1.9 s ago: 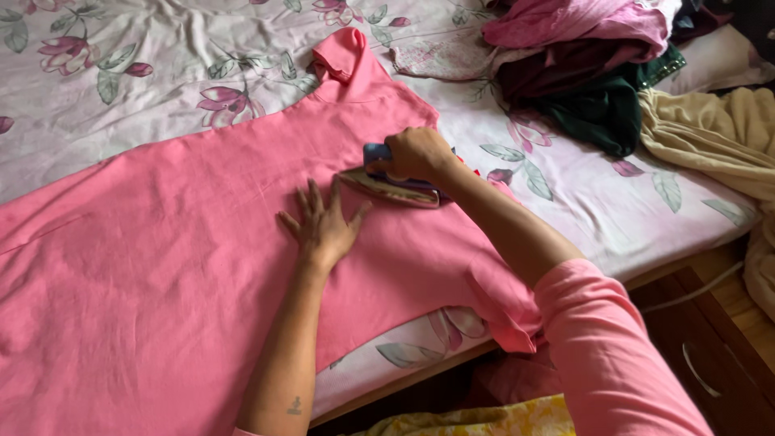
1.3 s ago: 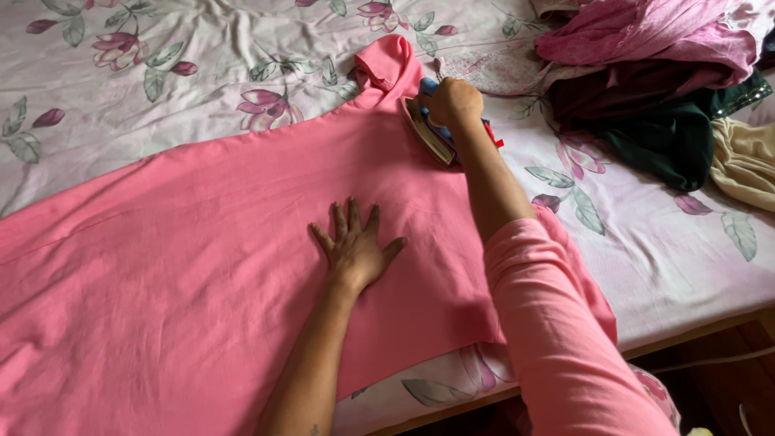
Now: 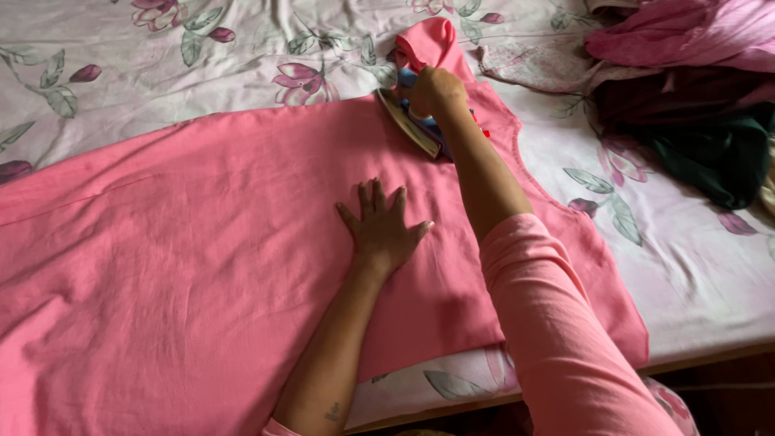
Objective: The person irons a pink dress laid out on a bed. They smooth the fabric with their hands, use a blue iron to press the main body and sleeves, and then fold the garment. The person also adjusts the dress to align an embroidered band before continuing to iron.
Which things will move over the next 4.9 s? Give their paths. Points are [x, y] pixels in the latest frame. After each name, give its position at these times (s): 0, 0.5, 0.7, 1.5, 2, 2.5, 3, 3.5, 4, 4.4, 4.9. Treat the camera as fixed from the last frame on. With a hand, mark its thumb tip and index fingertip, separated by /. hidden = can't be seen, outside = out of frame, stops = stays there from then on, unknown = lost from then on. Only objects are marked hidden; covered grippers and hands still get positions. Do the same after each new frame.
blue clothes iron: [415, 120] [482, 206] [493, 194] [490, 149] [537, 260] [499, 176] [528, 259] [580, 255] [612, 282] [559, 245] [451, 200]
left hand: [428, 226]/[396, 189] [435, 225]/[394, 177] [430, 229]/[396, 184] [425, 229]/[396, 185] [422, 228]/[393, 186] [424, 228]/[394, 186] [419, 228]/[394, 186] [430, 252]/[414, 199] [430, 247]/[409, 191] [407, 193]/[368, 151] [414, 210]/[379, 171]
right hand: [399, 100]/[430, 93] [457, 180]/[490, 186] [490, 172]/[510, 167] [477, 115]/[504, 116] [504, 232]/[536, 235] [490, 150]/[516, 154] [506, 231]/[530, 230] [567, 225]/[605, 234] [580, 249]/[621, 256] [542, 238]/[561, 218] [435, 181]/[464, 176]

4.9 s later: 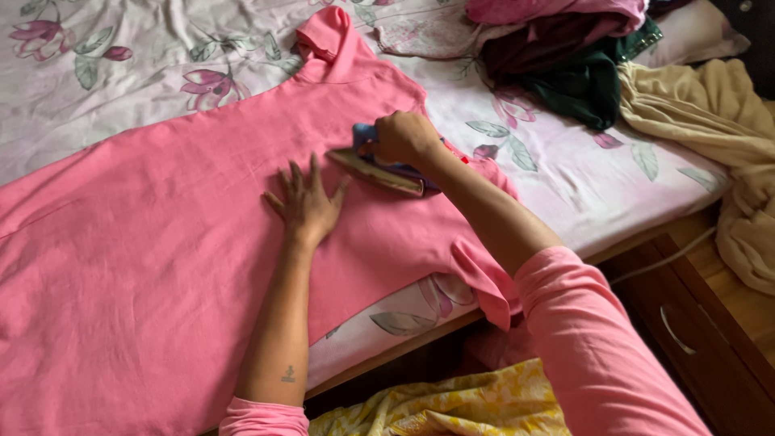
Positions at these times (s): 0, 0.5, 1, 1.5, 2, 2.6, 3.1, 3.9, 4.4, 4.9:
blue clothes iron: [381, 168] [397, 129] [409, 193] [390, 128] [392, 120] [370, 169] [321, 127] [363, 151] [388, 114] [399, 111]
left hand: [349, 182]/[311, 154] [358, 196]/[326, 164] [346, 180]/[312, 156] [354, 199]/[324, 167] [353, 197]/[323, 167] [306, 161]/[265, 141] [336, 192]/[303, 171] [333, 191]/[304, 168] [336, 194]/[306, 167] [340, 192]/[311, 164]
right hand: [363, 153]/[389, 145] [383, 112]/[402, 106] [390, 180]/[414, 172] [375, 102]/[400, 101] [375, 97]/[396, 91] [346, 164]/[375, 146] [304, 107]/[326, 101] [350, 137]/[368, 127] [376, 92]/[397, 87] [381, 88]/[404, 79]

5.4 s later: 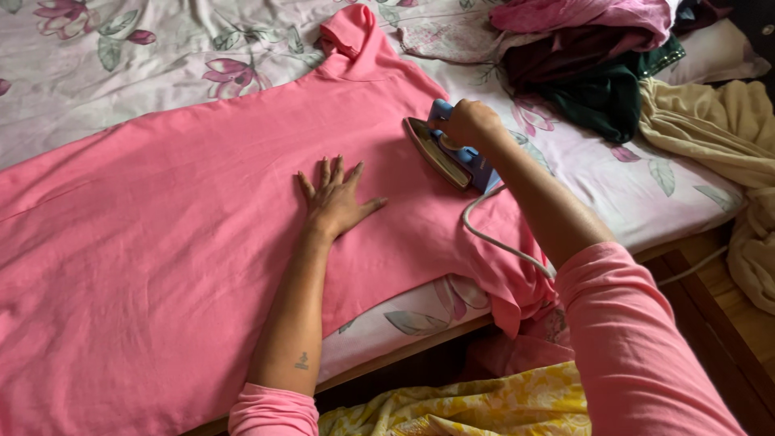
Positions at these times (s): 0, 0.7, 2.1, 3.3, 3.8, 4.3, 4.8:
blue clothes iron: [449, 151] [436, 100] [517, 184] [362, 257] [428, 312] [331, 284] [336, 238]
left hand: [385, 205]/[358, 161] [386, 208]/[359, 166] [379, 223]/[354, 185] [252, 297]/[214, 270] [256, 298]/[220, 270] [205, 285]/[173, 260] [247, 292]/[203, 269]
right hand: [430, 127]/[463, 124] [426, 71]/[447, 73] [494, 165]/[528, 152] [318, 230]/[355, 230] [404, 298]/[426, 279] [292, 248]/[330, 250] [302, 196]/[340, 204]

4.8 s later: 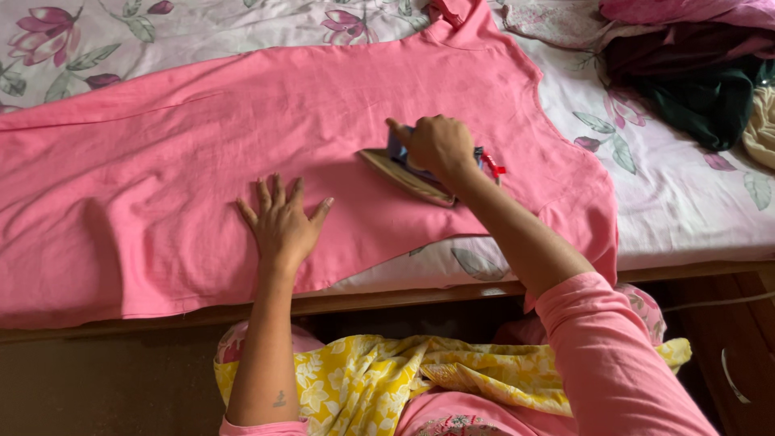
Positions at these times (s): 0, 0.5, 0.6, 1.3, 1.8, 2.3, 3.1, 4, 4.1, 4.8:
blue clothes iron: [414, 171] [490, 175] [508, 181] [597, 213] [650, 168] [706, 167] [694, 171] stops
pink dress: [291, 155] [291, 155] [291, 155] [291, 155] [291, 155] [291, 155] [316, 150] [314, 130] [316, 119] [323, 124]
left hand: [330, 202]/[297, 177] [322, 203]/[291, 177] [320, 203]/[290, 176] [455, 219]/[430, 183] [511, 227]/[495, 190] [495, 233]/[498, 198] [411, 164]/[429, 149] [404, 152]/[406, 94] [442, 176]/[443, 112] [484, 275]/[499, 249]
right hand: [393, 129]/[421, 145] [475, 130]/[500, 144] [491, 135]/[514, 147] [583, 162]/[616, 190] [646, 126]/[675, 156] [622, 174]/[654, 170] [543, 142]/[550, 142] [504, 128]/[526, 107] [512, 155]/[529, 137] [547, 230]/[555, 207]

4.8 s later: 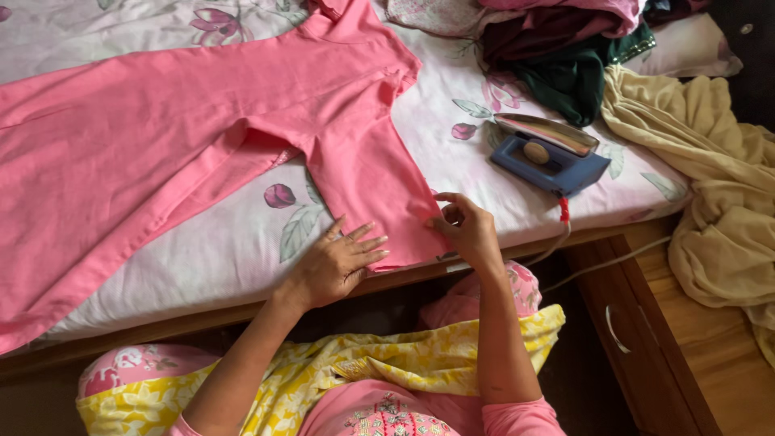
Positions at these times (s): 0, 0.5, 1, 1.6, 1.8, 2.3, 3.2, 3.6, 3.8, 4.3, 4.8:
blue clothes iron: [547, 153] [547, 152] [427, 194] [375, 185] [361, 181] [398, 201] [412, 186] [422, 185] [426, 197] [398, 172] [375, 243]
left hand: [371, 275]/[384, 248] [363, 250]/[358, 217] [348, 239]/[328, 203] [352, 229]/[307, 185] [353, 229]/[313, 185] [360, 237]/[345, 207] [362, 236]/[347, 208] [362, 235]/[347, 207] [362, 236]/[345, 208] [358, 228]/[339, 199] [277, 223]/[285, 181]
right hand: [431, 223]/[437, 200] [498, 160]/[513, 160] [405, 155]/[411, 160] [356, 157]/[380, 157] [340, 153]/[363, 150] [381, 167]/[408, 167] [398, 151]/[423, 153] [399, 157]/[422, 155] [403, 169]/[430, 164] [376, 149]/[402, 143] [365, 244]/[378, 221]

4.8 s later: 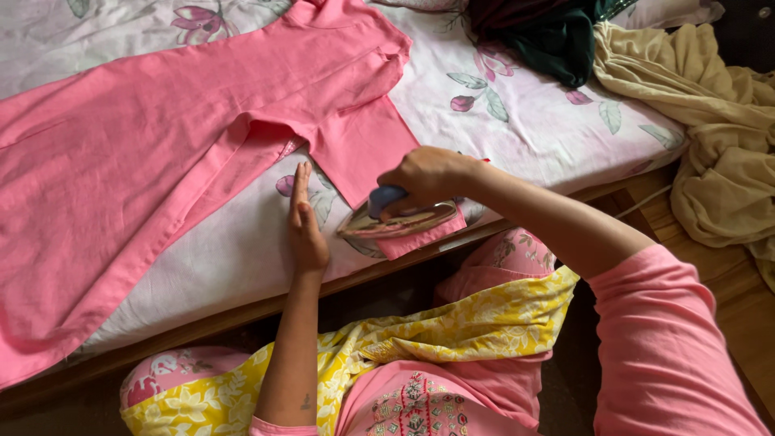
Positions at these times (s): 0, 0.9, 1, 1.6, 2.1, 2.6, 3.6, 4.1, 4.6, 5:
blue clothes iron: [400, 214] [472, 207] [480, 203] [391, 172] [379, 140] [413, 137] [485, 158] stops
pink dress: [190, 132] [190, 132] [190, 132] [190, 132] [190, 132] [190, 132] [190, 132] [190, 132] [207, 161] [207, 155]
left hand: [300, 205]/[302, 165] [343, 204]/[337, 174] [343, 204]/[336, 173] [390, 231]/[320, 169] [389, 238]/[318, 169] [384, 237]/[321, 170] [425, 243]/[426, 212] [424, 238]/[424, 213] [414, 282]/[425, 271] [401, 334]/[407, 300]
right hand: [387, 219]/[397, 196] [471, 232]/[477, 214] [476, 211]/[482, 192] [372, 173]/[386, 148] [354, 131]/[376, 111] [385, 116]/[416, 108] [478, 139]/[512, 154] [483, 137]/[509, 147] stops

